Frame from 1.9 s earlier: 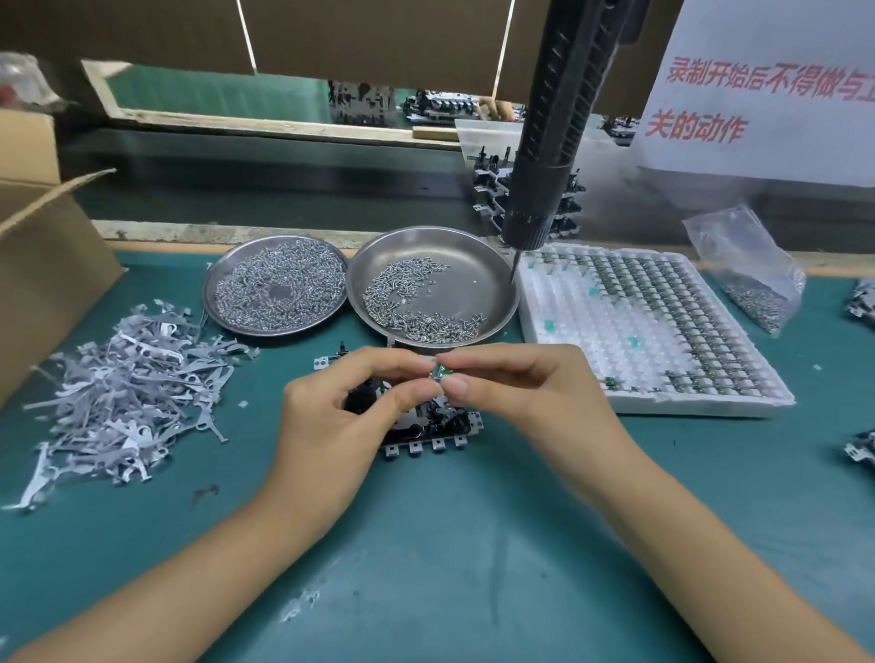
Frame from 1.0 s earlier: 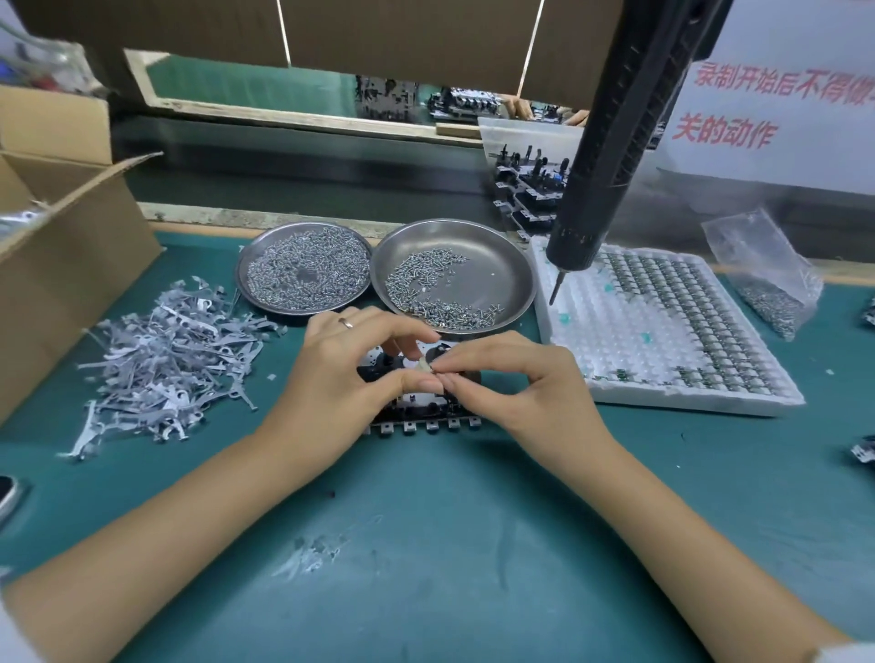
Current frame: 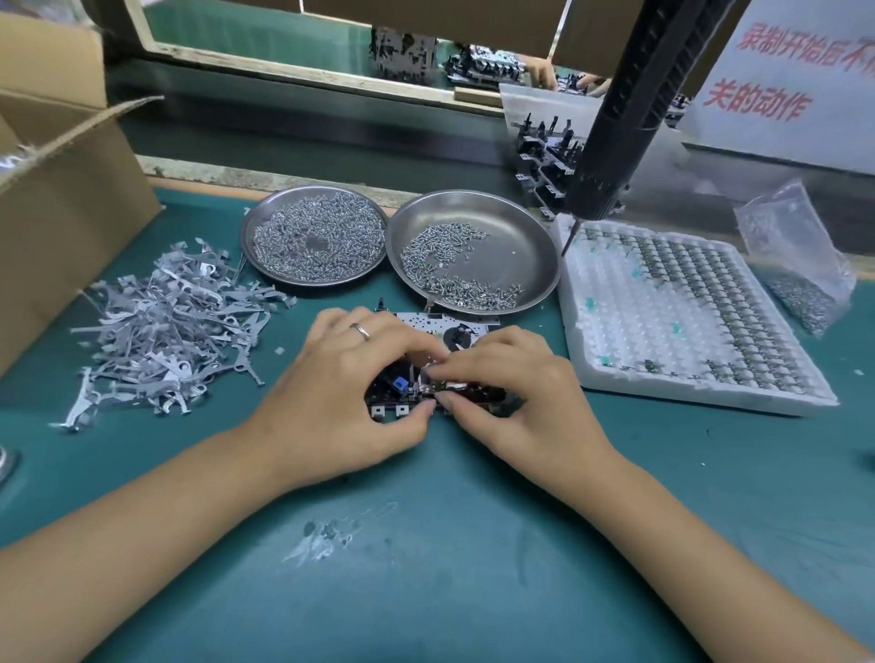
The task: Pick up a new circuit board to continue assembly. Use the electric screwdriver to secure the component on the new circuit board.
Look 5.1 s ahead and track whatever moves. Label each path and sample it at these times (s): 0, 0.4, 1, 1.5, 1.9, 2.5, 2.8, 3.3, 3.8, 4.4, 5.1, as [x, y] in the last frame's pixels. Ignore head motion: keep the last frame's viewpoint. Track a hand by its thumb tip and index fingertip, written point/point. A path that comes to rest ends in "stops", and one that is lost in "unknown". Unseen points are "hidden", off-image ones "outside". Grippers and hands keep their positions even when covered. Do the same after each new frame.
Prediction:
black electric screwdriver: [645, 82] [645, 82] [653, 76] [570, 159] [572, 163] [562, 192] [562, 193] [648, 177] stops
small green and metal component: [432, 384] [432, 385] [439, 382] [438, 384] [438, 383] [441, 385] [442, 385] [456, 405] [453, 448] stops
left hand: [434, 399]/[446, 358] [445, 396]/[453, 356] [445, 395]/[448, 369] [439, 397]/[446, 368] [441, 398]/[447, 368] [441, 397]/[442, 372] [438, 398]/[441, 374] [460, 398]/[456, 376] [443, 362]/[422, 368] [442, 371]/[424, 381] [448, 378]/[435, 379]
right hand: [440, 394]/[427, 374] [446, 392]/[430, 373] [604, 16]/[647, 17] [499, 159]/[523, 176] [494, 162]/[523, 178] [509, 157]/[533, 177] [502, 153]/[530, 155] [593, 295]/[594, 273] [452, 390]/[447, 379] [455, 377]/[458, 374] [446, 455]/[445, 419]

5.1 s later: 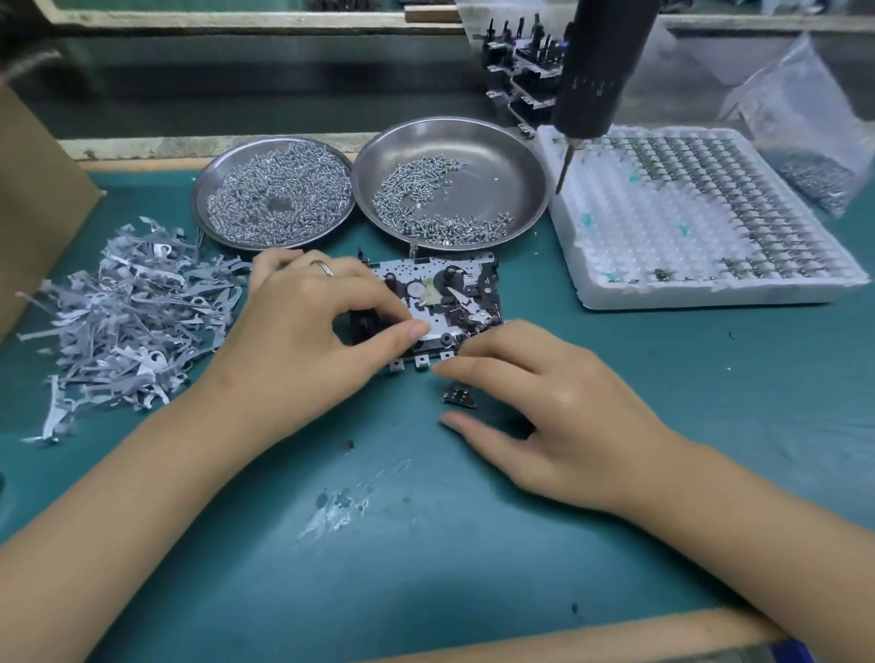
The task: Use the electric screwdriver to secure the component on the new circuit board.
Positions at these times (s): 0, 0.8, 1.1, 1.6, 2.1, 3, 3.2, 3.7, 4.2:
black electric screwdriver: [606, 57] [606, 57] [606, 57] [606, 57] [606, 57] [606, 57] [606, 57] outside [481, 88]
small green and metal component: [461, 395] [449, 388] [449, 390] [424, 323] [420, 327] [431, 326] [433, 329] [433, 328] [423, 333]
left hand: [442, 321]/[427, 324] [422, 308]/[409, 321] [427, 319]/[417, 328] [388, 275]/[396, 286] [407, 315]/[422, 299] [434, 344]/[440, 293] [436, 344]/[440, 310] [435, 345]/[444, 310] [435, 345]/[432, 317]
right hand: [454, 403]/[447, 366] [458, 386]/[453, 373] [456, 385]/[454, 378] [430, 322]/[427, 318] [431, 338]/[420, 318] [462, 303]/[441, 280] [597, 119]/[653, 39] outside [409, 4]/[446, 6]

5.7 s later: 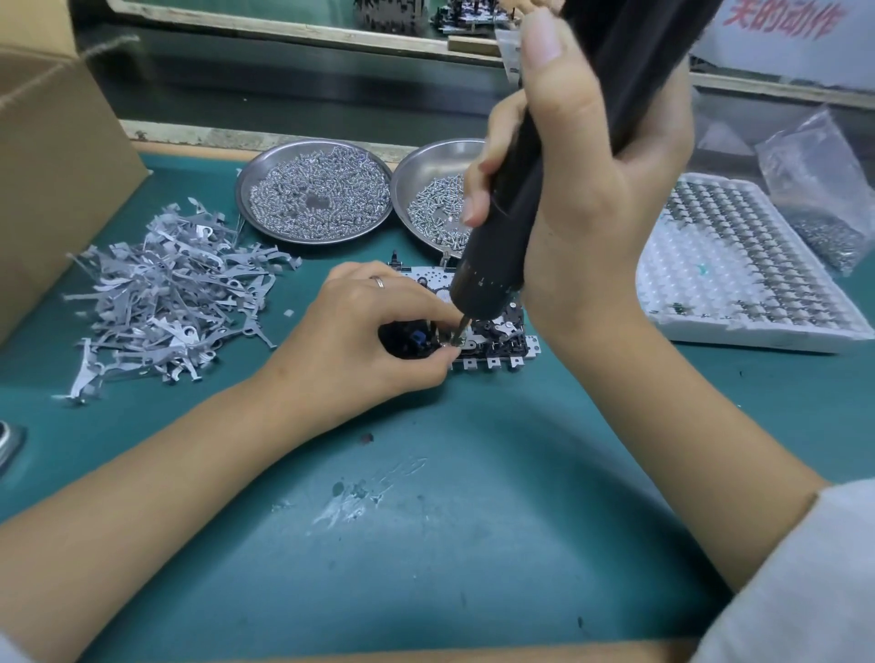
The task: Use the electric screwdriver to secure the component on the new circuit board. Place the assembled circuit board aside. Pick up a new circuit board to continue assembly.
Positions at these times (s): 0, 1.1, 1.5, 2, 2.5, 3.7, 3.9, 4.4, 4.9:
black and silver circuit board assembly: [451, 320] [459, 314] [576, 411] outside outside hidden hidden hidden hidden
black and silver circuit board assembly: hidden [571, 77] [571, 77] [571, 77] [571, 77] [475, 332] [451, 346] [459, 326] [474, 325]
black electric screwdriver: [571, 123] outside stops
left hand: [463, 353]/[469, 330] [348, 204]/[382, 195] [352, 213]/[388, 206] [395, 225]/[420, 221] [558, 105]/[548, 70] [432, 380]/[443, 337] [424, 388]/[406, 330] [270, 293]/[257, 305] [247, 226]/[255, 243]
right hand: [512, 49]/[545, 53] [363, 367]/[364, 310] [469, 478]/[464, 464] [809, 408]/[791, 375] [538, 267]/[519, 239] [565, 308]/[532, 271] [477, 394]/[463, 336] [482, 378]/[469, 321] [484, 371]/[469, 328]

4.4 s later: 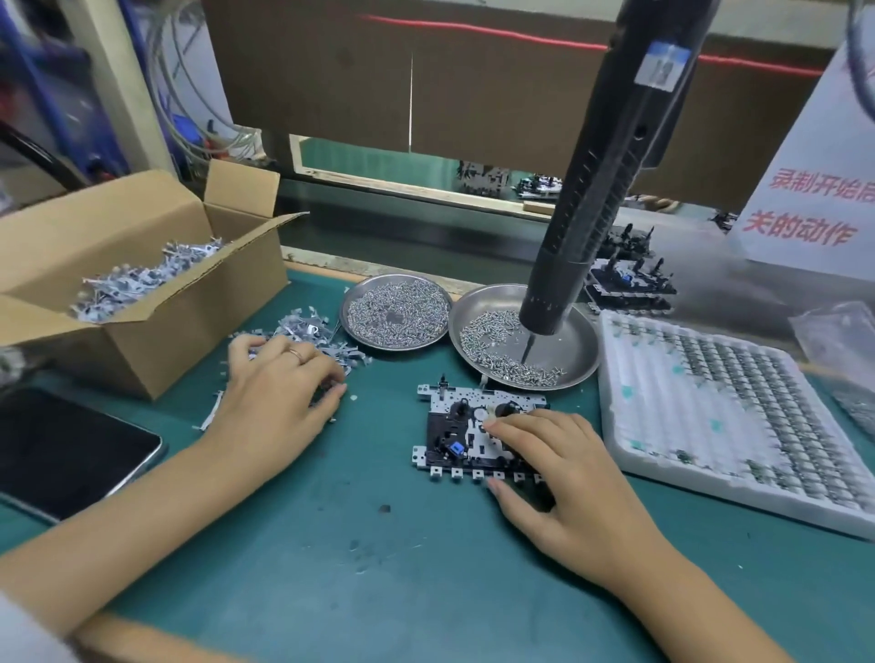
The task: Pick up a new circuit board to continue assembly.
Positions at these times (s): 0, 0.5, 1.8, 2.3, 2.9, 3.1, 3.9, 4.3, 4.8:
gray metal lever: hidden [328, 346] [491, 429] [487, 436] [508, 436] [515, 430] stops
left hand: [345, 382]/[333, 389] [342, 337]/[344, 348] [487, 432]/[498, 424] [479, 447]/[493, 429] [492, 451]/[499, 425] [468, 360]/[472, 358] [415, 311]/[413, 312] [433, 314]/[439, 315] [468, 357]/[474, 351]
right hand: [490, 481]/[487, 431] [492, 476]/[487, 437] [513, 428]/[505, 400] [497, 461]/[490, 422] [532, 424]/[515, 407] [536, 420]/[520, 402] [534, 425]/[515, 403] [537, 400]/[522, 380] [523, 366]/[517, 363]

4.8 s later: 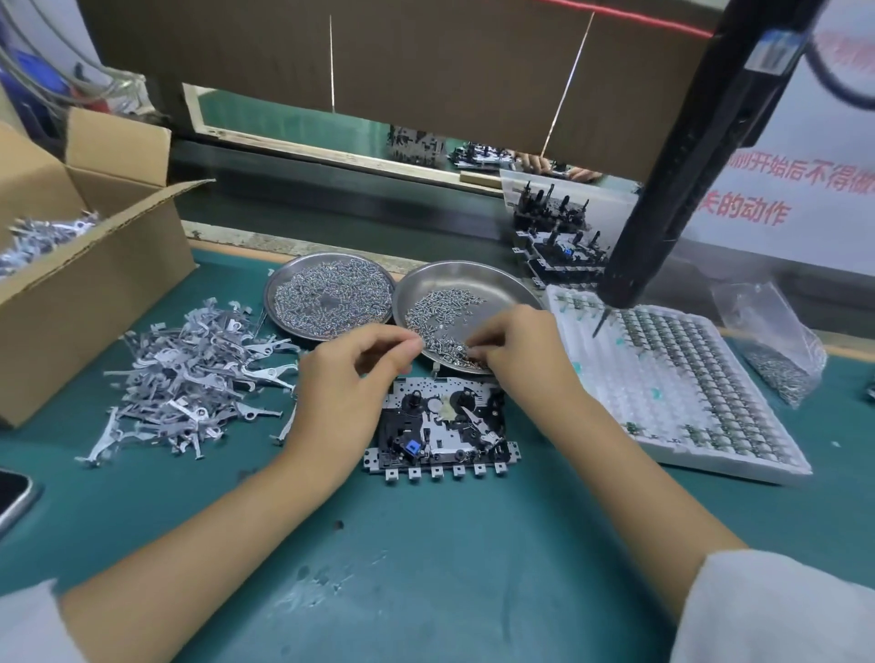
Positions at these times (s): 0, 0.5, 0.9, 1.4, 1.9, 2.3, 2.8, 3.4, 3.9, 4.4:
small green and metal component: hidden hidden hidden hidden hidden hidden [650, 384] [481, 386] [483, 386] [471, 394]
left hand: [419, 345]/[425, 338] [443, 366]/[436, 338] [455, 366]/[439, 331] [462, 380]/[455, 345] [442, 349]/[451, 336] [433, 351]/[439, 338] [450, 373]/[455, 353] [468, 388]/[478, 367] [476, 394]/[484, 379] [470, 396]/[473, 366]
right hand: [474, 348]/[468, 345] [465, 332]/[463, 334] [456, 364]/[441, 362] [463, 378]/[459, 373] [657, 350]/[642, 343] [704, 369]/[656, 350] [639, 382]/[634, 382] [481, 399]/[477, 370] [479, 395]/[479, 369] [471, 402]/[466, 379]

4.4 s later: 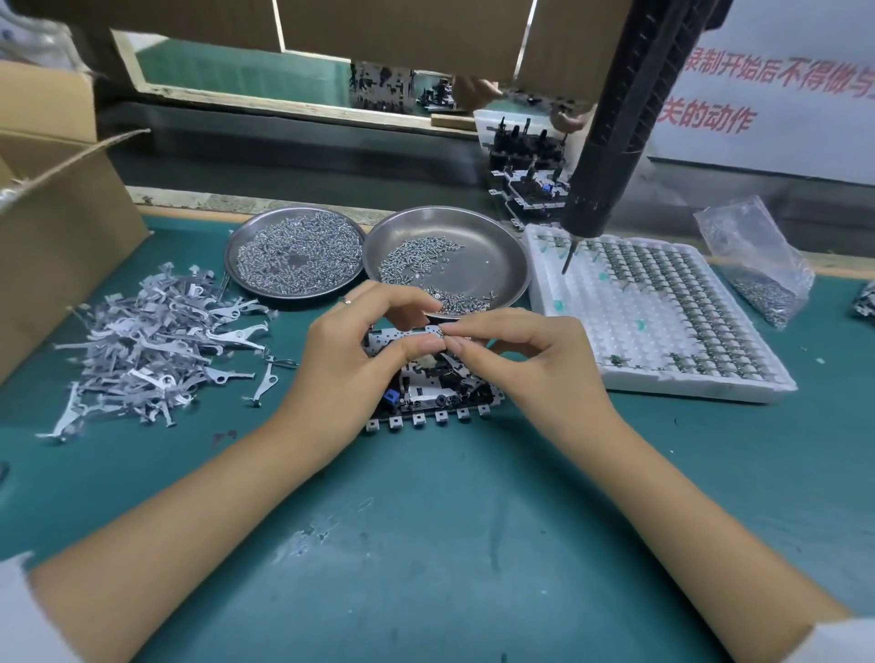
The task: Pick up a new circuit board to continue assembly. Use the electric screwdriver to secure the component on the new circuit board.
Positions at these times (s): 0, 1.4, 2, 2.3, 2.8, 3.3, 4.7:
black electric screwdriver: [629, 101] [629, 101] [602, 86] [541, 146] [518, 175] [511, 182] [567, 141]
small green and metal component: [446, 336] [425, 391] [432, 392] [430, 392] [424, 396] [426, 395] [431, 385]
left hand: [445, 339]/[445, 306] [424, 407]/[434, 361] [430, 406]/[440, 376] [429, 407]/[438, 376] [431, 406]/[433, 383] [431, 406]/[430, 385] [436, 400]/[442, 361]
right hand: [447, 345]/[439, 321] [437, 396]/[423, 384] [551, 61]/[636, 18] [463, 145]/[504, 152] [442, 190]/[481, 202] [435, 201]/[475, 207] [545, 213]/[589, 177]

